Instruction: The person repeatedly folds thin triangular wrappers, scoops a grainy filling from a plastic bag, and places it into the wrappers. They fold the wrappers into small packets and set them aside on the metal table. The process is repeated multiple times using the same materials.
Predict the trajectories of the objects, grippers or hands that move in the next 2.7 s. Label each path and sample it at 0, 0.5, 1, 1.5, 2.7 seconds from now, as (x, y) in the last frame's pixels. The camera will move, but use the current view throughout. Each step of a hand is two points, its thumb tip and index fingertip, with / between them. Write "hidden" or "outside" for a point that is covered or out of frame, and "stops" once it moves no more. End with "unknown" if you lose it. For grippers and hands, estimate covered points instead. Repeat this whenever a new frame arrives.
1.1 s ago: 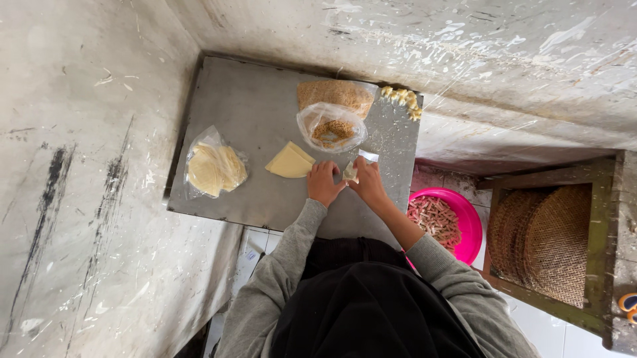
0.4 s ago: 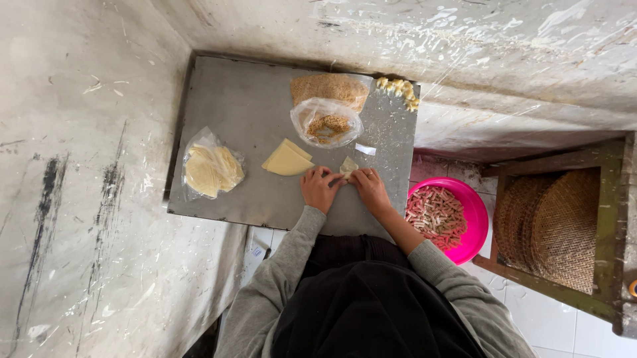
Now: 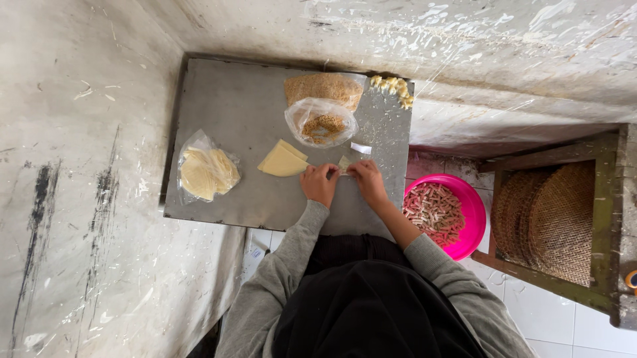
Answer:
thin pale filled pastry wrapper: (343, 167) (345, 167) (341, 170) (341, 173) (342, 181)
left hand: (339, 172)/(335, 171) (340, 171)/(333, 171) (338, 172)/(335, 172) (338, 176)/(336, 173) (297, 169)/(294, 168)

